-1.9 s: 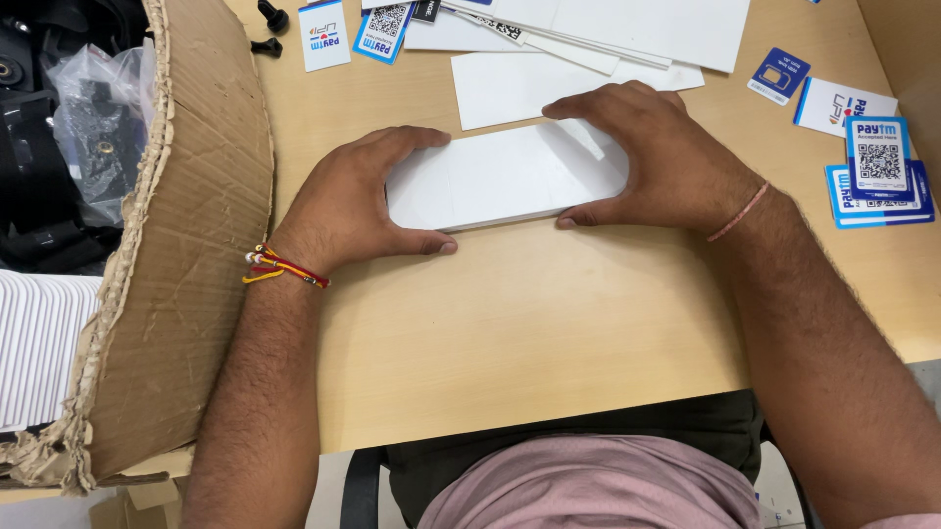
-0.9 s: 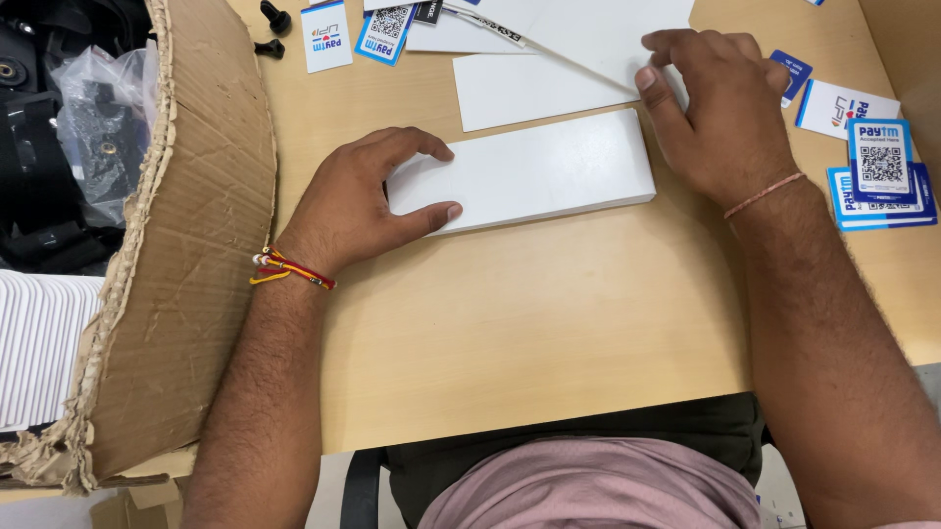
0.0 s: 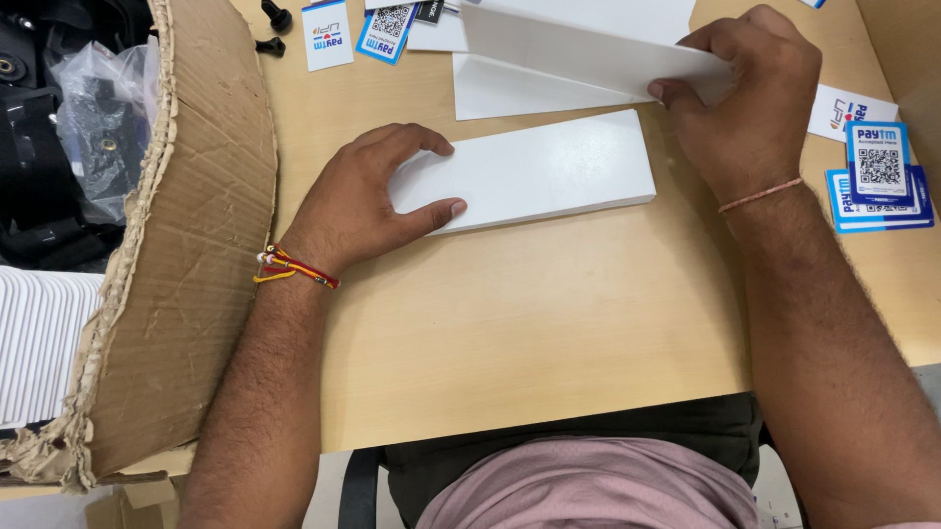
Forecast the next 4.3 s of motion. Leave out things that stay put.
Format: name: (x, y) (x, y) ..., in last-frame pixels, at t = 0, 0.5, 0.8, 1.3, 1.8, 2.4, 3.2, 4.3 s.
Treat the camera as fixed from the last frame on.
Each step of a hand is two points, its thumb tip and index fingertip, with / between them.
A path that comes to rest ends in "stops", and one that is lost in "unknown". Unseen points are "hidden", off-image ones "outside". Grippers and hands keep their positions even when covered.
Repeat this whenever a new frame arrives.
white glossy paper strip: (595, 53) (551, 106) (542, 125) (533, 141) (534, 153) (533, 157) (525, 171) (525, 175)
left hand: (461, 211)/(443, 152) (458, 176)/(419, 127) (468, 221)/(426, 160) (460, 223)/(442, 139) (458, 240)/(442, 138) (454, 243)/(449, 139) (459, 245)/(450, 138) (449, 246)/(443, 136)
right hand: (665, 86)/(688, 67) (679, 99)/(661, 108) (671, 109)/(659, 107) (628, 118)/(630, 116) (608, 133)/(613, 127) (589, 177)/(588, 107) (579, 228)/(566, 112) (579, 226)/(567, 117)

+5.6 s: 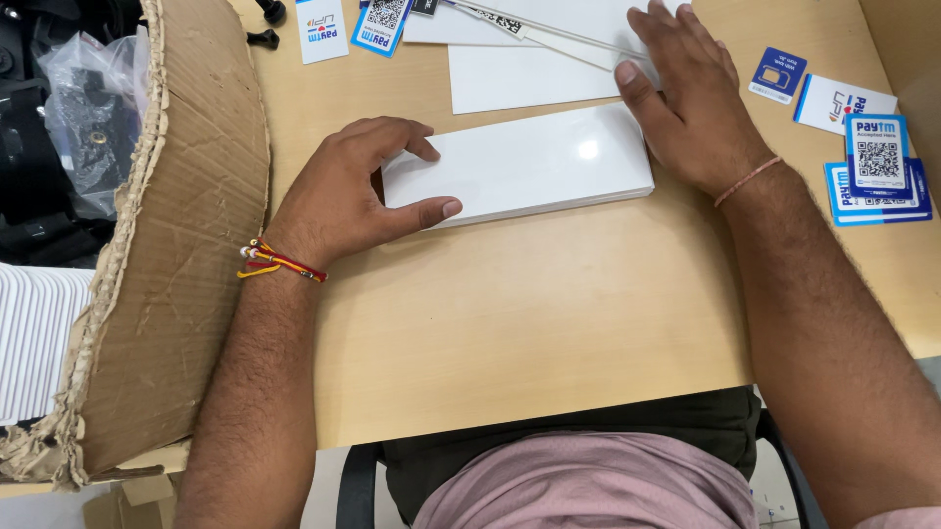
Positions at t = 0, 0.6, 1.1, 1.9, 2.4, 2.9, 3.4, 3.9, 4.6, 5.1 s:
white glossy paper strip: (585, 21) (588, 37) (617, 26) (530, 96) (529, 106) (504, 145) (514, 166) stops
left hand: (453, 214)/(423, 158) (456, 212)/(423, 161) (453, 210)/(420, 161) (455, 170)/(418, 87) (456, 211)/(422, 111) (458, 212)/(410, 112) (437, 241)/(436, 141) stops
right hand: (621, 72)/(639, 20) (627, 98)/(668, 31) (660, 60)/(680, 32) (659, 69)/(631, 66) (635, 85)/(679, 101) (566, 199)/(611, 154) (565, 220)/(579, 142) (564, 220)/(582, 140) (561, 230)/(559, 122) (564, 231)/(556, 107)

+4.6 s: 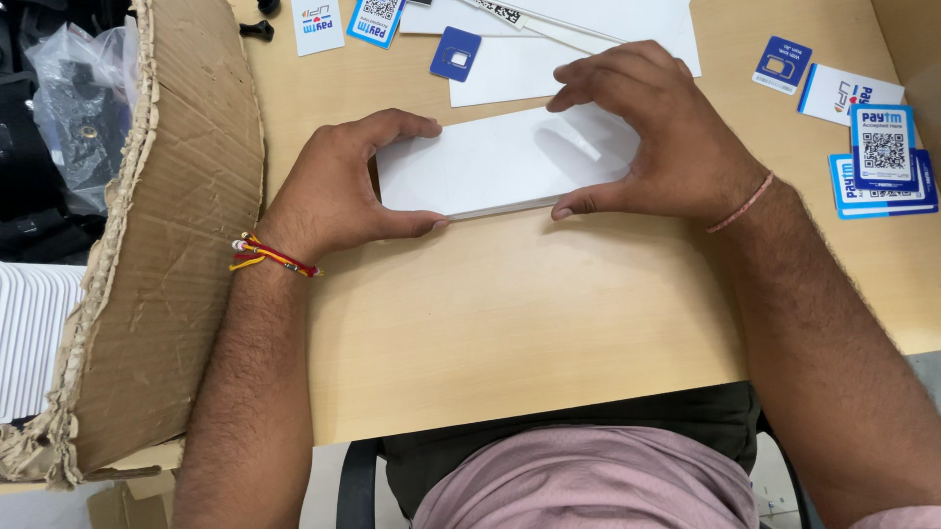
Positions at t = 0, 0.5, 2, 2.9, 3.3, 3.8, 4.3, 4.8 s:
white glossy paper strip: (603, 18) (603, 18) (595, 34) (539, 81) (521, 109) (503, 122) (514, 159) (514, 157)
left hand: (439, 232)/(433, 135) (440, 231)/(434, 137) (437, 225)/(435, 140) (431, 151)/(354, 66) (460, 195)/(419, 100) (460, 195)/(374, 105) (452, 230)/(431, 117) (448, 236)/(426, 107)
right hand: (559, 222)/(557, 111) (562, 224)/(554, 96) (640, 79)/(663, 14) (682, 74)/(654, 68) (653, 94)/(649, 92) (553, 200)/(601, 179) (567, 216)/(547, 110) (557, 214)/(555, 116)

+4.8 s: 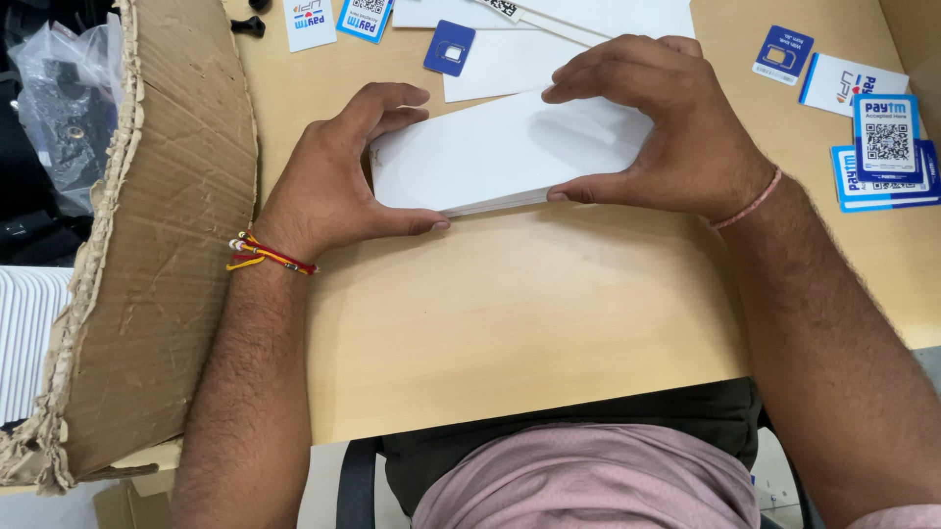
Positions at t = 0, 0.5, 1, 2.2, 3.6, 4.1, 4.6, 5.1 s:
white glossy paper strip: (607, 15) (607, 15) (607, 15) (607, 15) (625, 27) (586, 23) (507, 42) (517, 62)
left hand: (444, 232)/(419, 99) (442, 232)/(421, 107) (444, 235)/(424, 114) (446, 208)/(430, 139) (446, 201)/(428, 139) (428, 147)/(375, 71) (378, 97)/(322, 21) (369, 82)/(383, 91)
right hand: (555, 208)/(552, 107) (564, 179)/(571, 87) (560, 220)/(550, 83) (557, 161)/(562, 69) (652, 45)/outside (648, 48)/(656, 28) (635, 57)/(642, 30) (679, 25)/(688, 12)

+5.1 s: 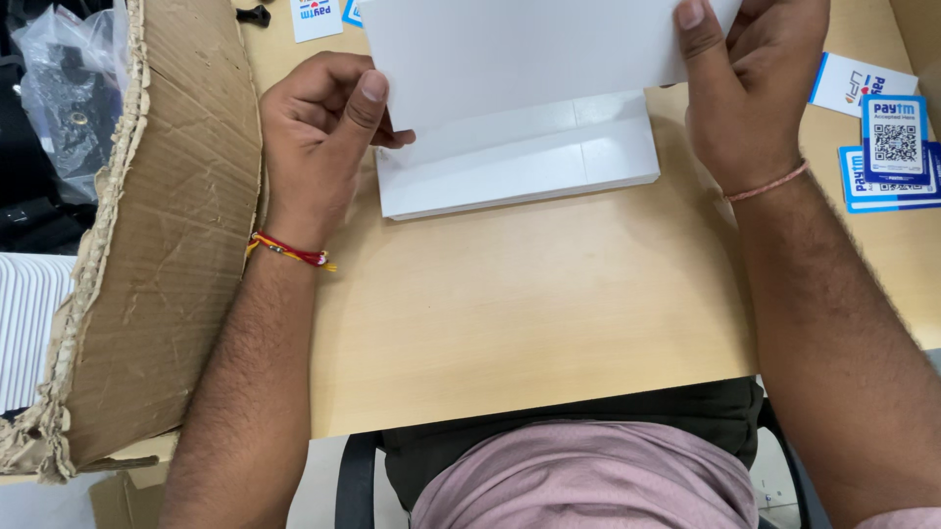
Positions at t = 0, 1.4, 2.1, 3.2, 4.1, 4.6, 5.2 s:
white glossy paper strip: (529, 51) (462, 64) (440, 53) (473, 60) (515, 85) (523, 122) (524, 132)
white glossy paper strip: hidden (539, 152) (527, 160) (544, 42) stops
left hand: (378, 70)/(391, 80) (369, 67)/(361, 37) (326, 57)/(311, 32) (299, 53)/(311, 35) (364, 117)/(387, 63) (430, 214)/(422, 113) (428, 233)/(420, 122)
right hand: (691, 18)/(701, 6) (617, 63)/outside (645, 53)/outside (593, 131)/outside (597, 164)/(622, 36) (603, 182)/(609, 60) (602, 186)/(599, 64)

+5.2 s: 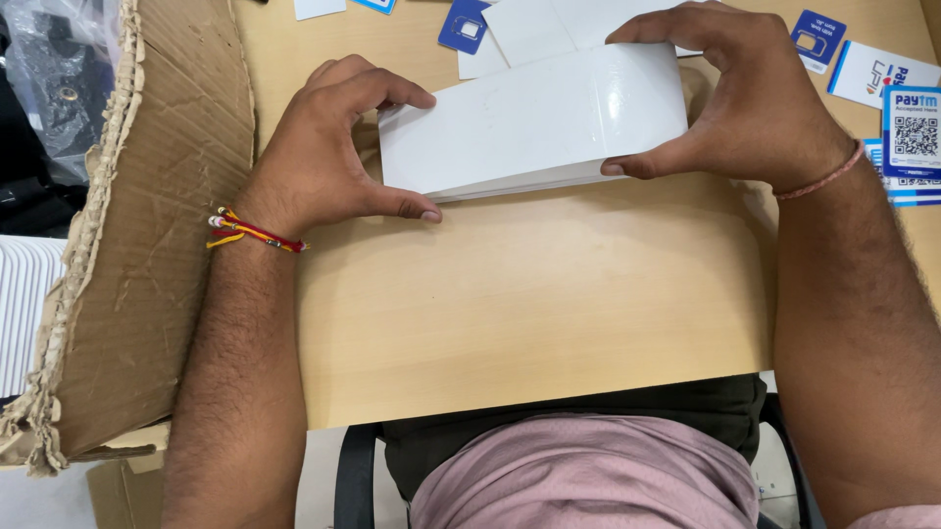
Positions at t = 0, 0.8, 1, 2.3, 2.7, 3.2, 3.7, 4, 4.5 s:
white glossy paper strip: (534, 121) (522, 136) stops
white glossy paper strip: (559, 23) (559, 23) (559, 23) (578, 17) (579, 24) (568, 25) (576, 21) (552, 13) (542, 78)
left hand: (432, 224)/(425, 108) (434, 221)/(421, 104) (435, 221)/(420, 105) (440, 209)/(430, 94) (451, 218)/(433, 91) (466, 215)/(435, 81) (467, 204)/(427, 74) (451, 144)/(381, 35) (451, 154)/(403, 92)
right hand: (614, 178)/(615, 49) (635, 138)/(655, 11) (619, 199)/(605, 37) (670, 35)/outside (681, 33)/outside (676, 29)/outside (700, 8)/outside (670, 22)/outside (679, 33)/outside

